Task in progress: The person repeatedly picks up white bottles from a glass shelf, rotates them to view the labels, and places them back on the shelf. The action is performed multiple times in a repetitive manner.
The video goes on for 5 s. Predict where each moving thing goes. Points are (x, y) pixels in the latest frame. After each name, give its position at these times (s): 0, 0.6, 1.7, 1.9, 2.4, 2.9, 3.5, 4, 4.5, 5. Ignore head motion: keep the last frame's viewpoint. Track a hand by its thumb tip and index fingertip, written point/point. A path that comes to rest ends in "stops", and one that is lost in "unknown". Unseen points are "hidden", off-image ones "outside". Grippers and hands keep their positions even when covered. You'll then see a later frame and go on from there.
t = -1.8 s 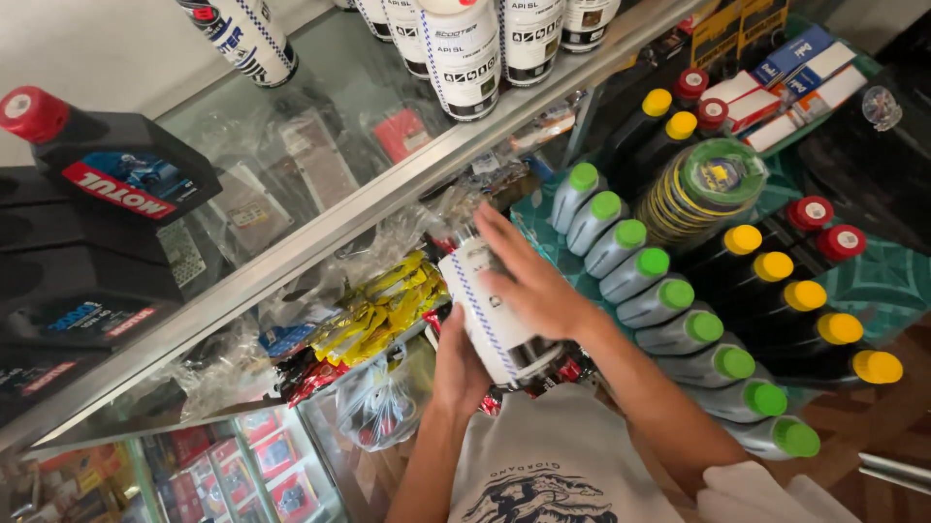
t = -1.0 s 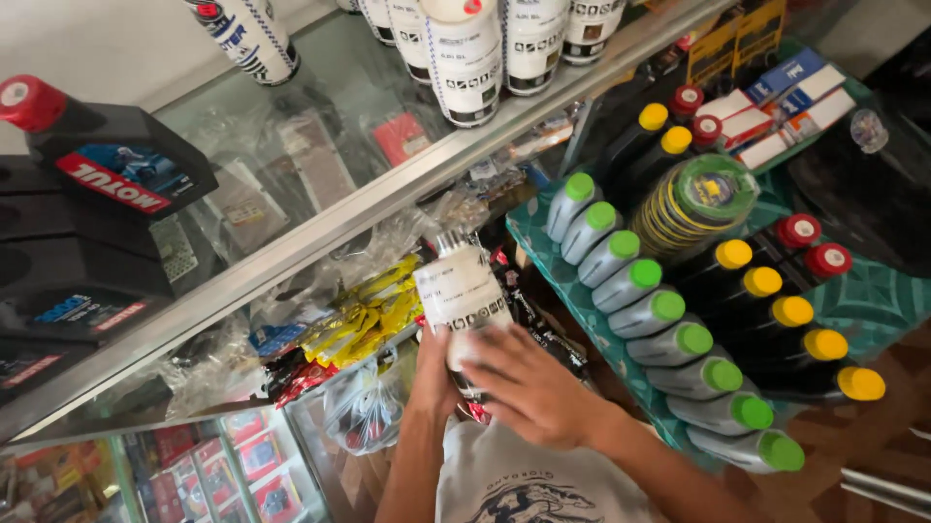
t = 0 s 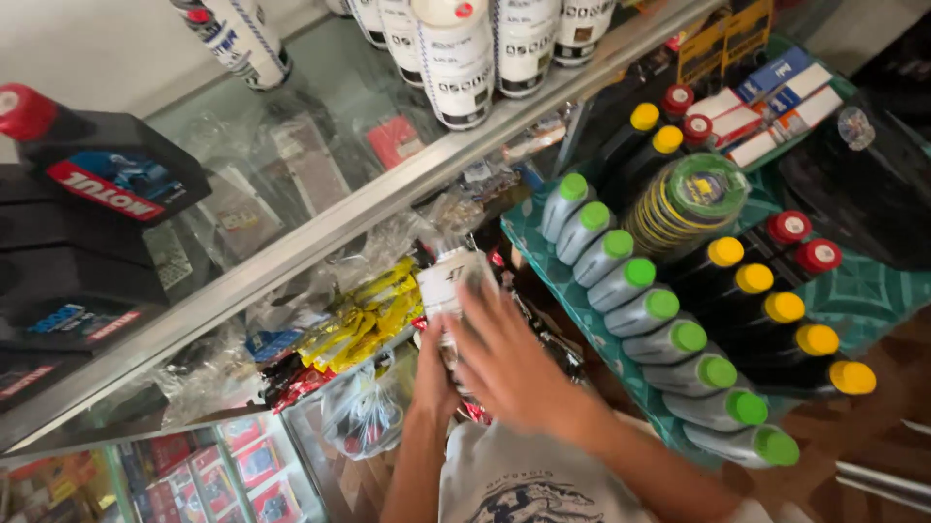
white scooter oil bottle: (454, 298) (458, 329) (489, 332) (459, 318) (472, 307) (482, 300) (468, 308) (487, 326) (509, 340) (476, 317)
small dark gray cloth: hidden hidden (503, 274) (496, 272) (534, 271) (570, 270) (540, 273) (511, 275) (541, 280) (518, 323)
left hand: (432, 312)/(457, 310) (435, 322)/(466, 318) (450, 313)/(483, 319) (433, 315)/(464, 308) (480, 344)/(463, 286) (496, 344)/(472, 258) (512, 344)/(450, 276) (512, 365)/(480, 295) (521, 381)/(503, 309) (515, 346)/(463, 284)
right hand: (456, 360)/(445, 308) (465, 339)/(455, 280) (489, 296)/(492, 233) (476, 356)/(470, 285) (527, 333)/(489, 340) (561, 297)/(554, 248) (468, 360)/(505, 231) (498, 312)/(478, 236) (534, 348)/(486, 241) (520, 308)/(501, 281)

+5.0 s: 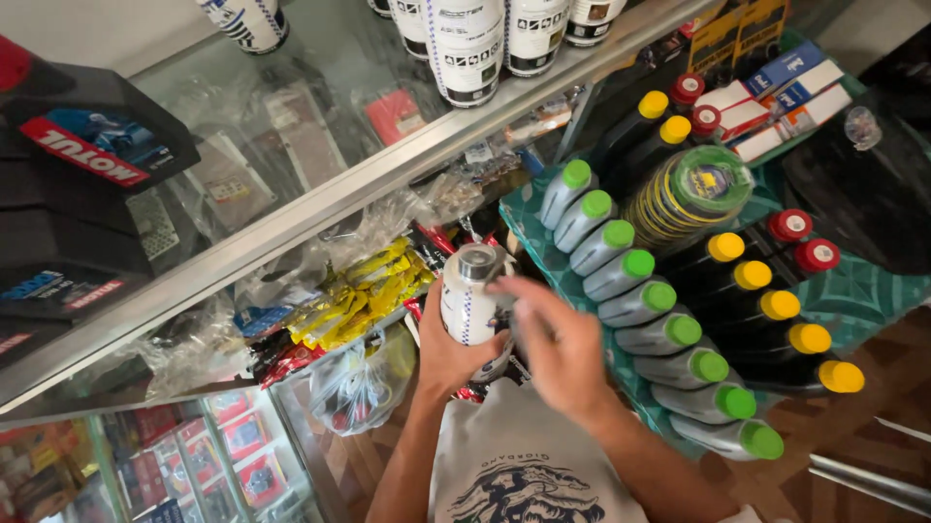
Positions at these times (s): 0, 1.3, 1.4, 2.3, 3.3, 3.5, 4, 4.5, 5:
white scooter oil bottle: (474, 308) (396, 384) (406, 382) (496, 288) (433, 214) (391, 211) (343, 171) outside outside
small dark gray cloth: (521, 320) (418, 358) (436, 353) (593, 272) hidden hidden hidden hidden hidden
left hand: (513, 340)/(462, 274) (383, 431)/(392, 338) (394, 424)/(402, 335) (506, 316)/(492, 243) (412, 281)/(382, 167) (391, 247)/(346, 161) (323, 224)/(318, 107) outside outside
right hand: (524, 304)/(505, 275) (410, 375)/(402, 322) (426, 368)/(413, 320) (594, 275)/(576, 248) (388, 243)/(438, 161) (340, 241)/(384, 151) (299, 200)/(291, 74) outside outside

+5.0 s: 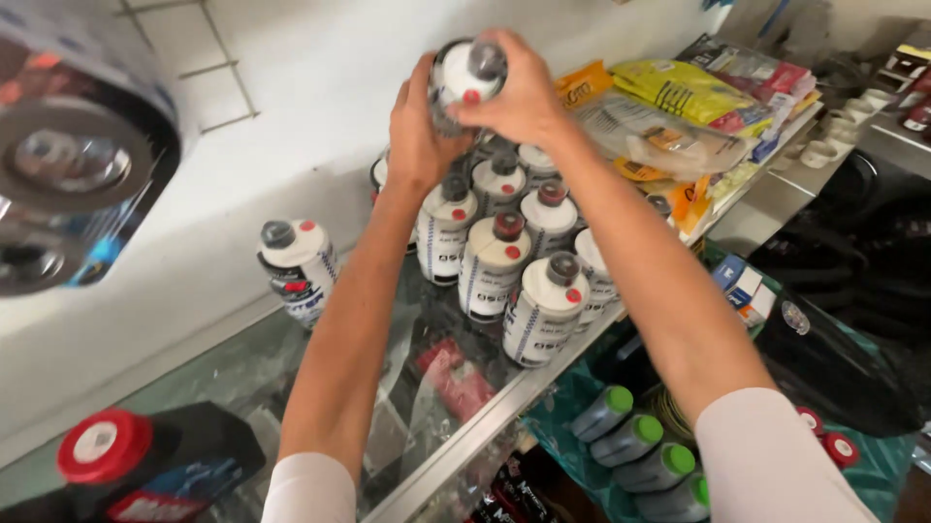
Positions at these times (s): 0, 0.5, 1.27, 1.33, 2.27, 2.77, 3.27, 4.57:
white scooter oil bottle: (465, 84) (448, 116) (456, 153) (456, 153) (456, 153) (456, 153) (456, 153) hidden
white scooter oil bottle: (643, 244) (643, 244) (643, 244) (643, 244) (643, 244) (643, 244) (642, 223) (636, 506)
small dark gray cloth: hidden hidden hidden hidden outside (734, 265) hidden (776, 475)
left hand: (465, 139)/(429, 51) (450, 151)/(423, 113) (443, 164)/(439, 158) (444, 167)/(441, 162) outside unknown
right hand: (456, 108)/(477, 38) (447, 138)/(453, 91) (444, 141)/(465, 98) (454, 130)/(477, 88) outside (704, 275)/(733, 219) (650, 245)/(671, 189) (803, 474)/(792, 432)

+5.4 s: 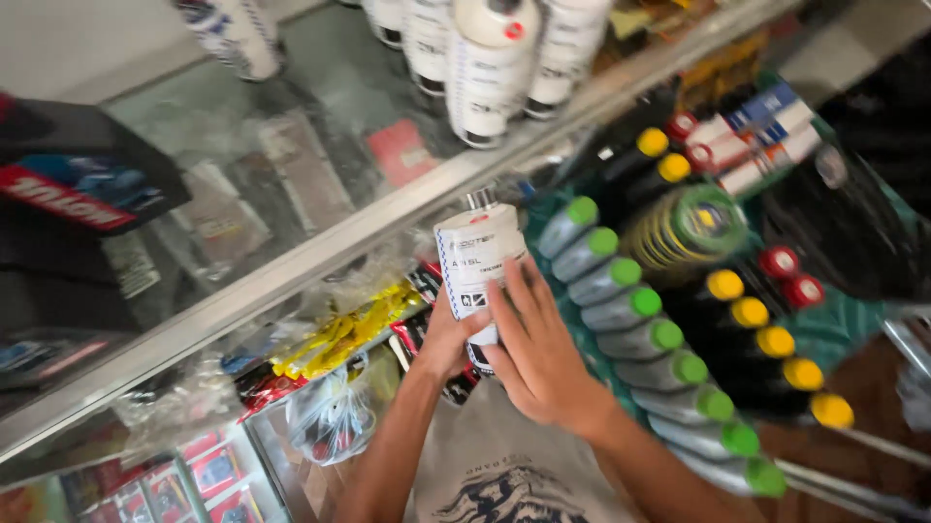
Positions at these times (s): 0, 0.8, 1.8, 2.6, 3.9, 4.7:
white scooter oil bottle: (482, 276) (453, 287) (456, 300) (463, 332) (453, 292) (480, 316)
left hand: (499, 315)/(477, 266) (477, 311)/(465, 287) (430, 307)/(454, 290) (440, 344)/(464, 320) (431, 301)/(459, 306) (450, 314)/(466, 307)
right hand: (484, 344)/(487, 284) (429, 321)/(455, 247) (573, 313)/(567, 329) (681, 150)/(692, 153) (468, 412)/(453, 326) (499, 353)/(486, 246)

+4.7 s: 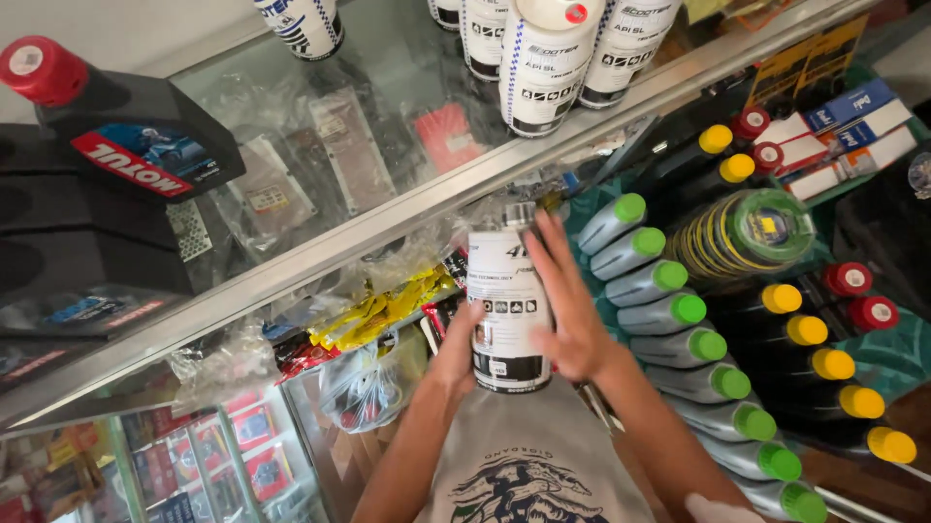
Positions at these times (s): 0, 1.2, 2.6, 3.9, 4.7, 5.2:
white scooter oil bottle: (509, 302) (491, 294) (476, 293) (499, 298) (496, 284) (497, 295)
left hand: (481, 297)/(497, 292) (476, 284)/(497, 289) (446, 291)/(472, 283) (464, 283)/(495, 285) (465, 274)/(491, 266) (484, 311)/(486, 263)
right hand: (528, 340)/(525, 232) (485, 337)/(474, 243) (504, 383)/(483, 310) (524, 320)/(517, 239) (508, 352)/(492, 267) (533, 324)/(551, 225)

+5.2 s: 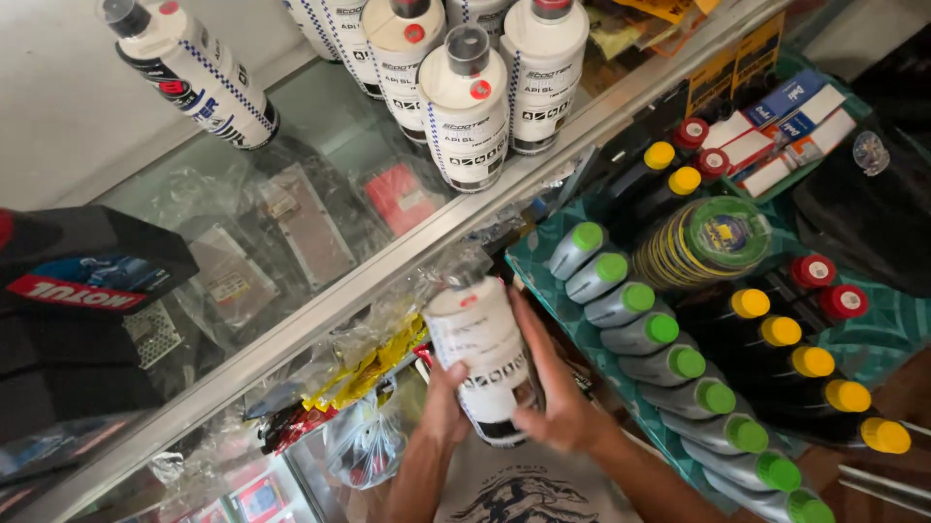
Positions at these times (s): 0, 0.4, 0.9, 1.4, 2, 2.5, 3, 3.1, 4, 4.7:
white scooter oil bottle: (482, 356) (512, 341) (519, 324) (492, 317) (471, 352) (468, 346) (494, 364) (511, 390) (480, 371) (515, 389)
small dark gray cloth: hidden hidden hidden hidden hidden (524, 411) (553, 355) (486, 335) hidden (546, 395)
left hand: (470, 378)/(467, 322) (522, 380)/(469, 303) (543, 379)/(475, 293) (530, 365)/(475, 292) (453, 379)/(475, 324) (489, 398)/(444, 300) (509, 423)/(486, 318) (508, 444)/(503, 341) (516, 396)/(464, 328) (536, 438)/(506, 342)
right hand: (510, 411)/(514, 300) (505, 428)/(506, 336) (504, 392)/(540, 313) (528, 403)/(532, 281) (534, 422)/(507, 304) (567, 358)/(495, 374) (560, 376)/(522, 310) (545, 373)/(487, 353) (445, 413)/(474, 316) (541, 368)/(504, 318)

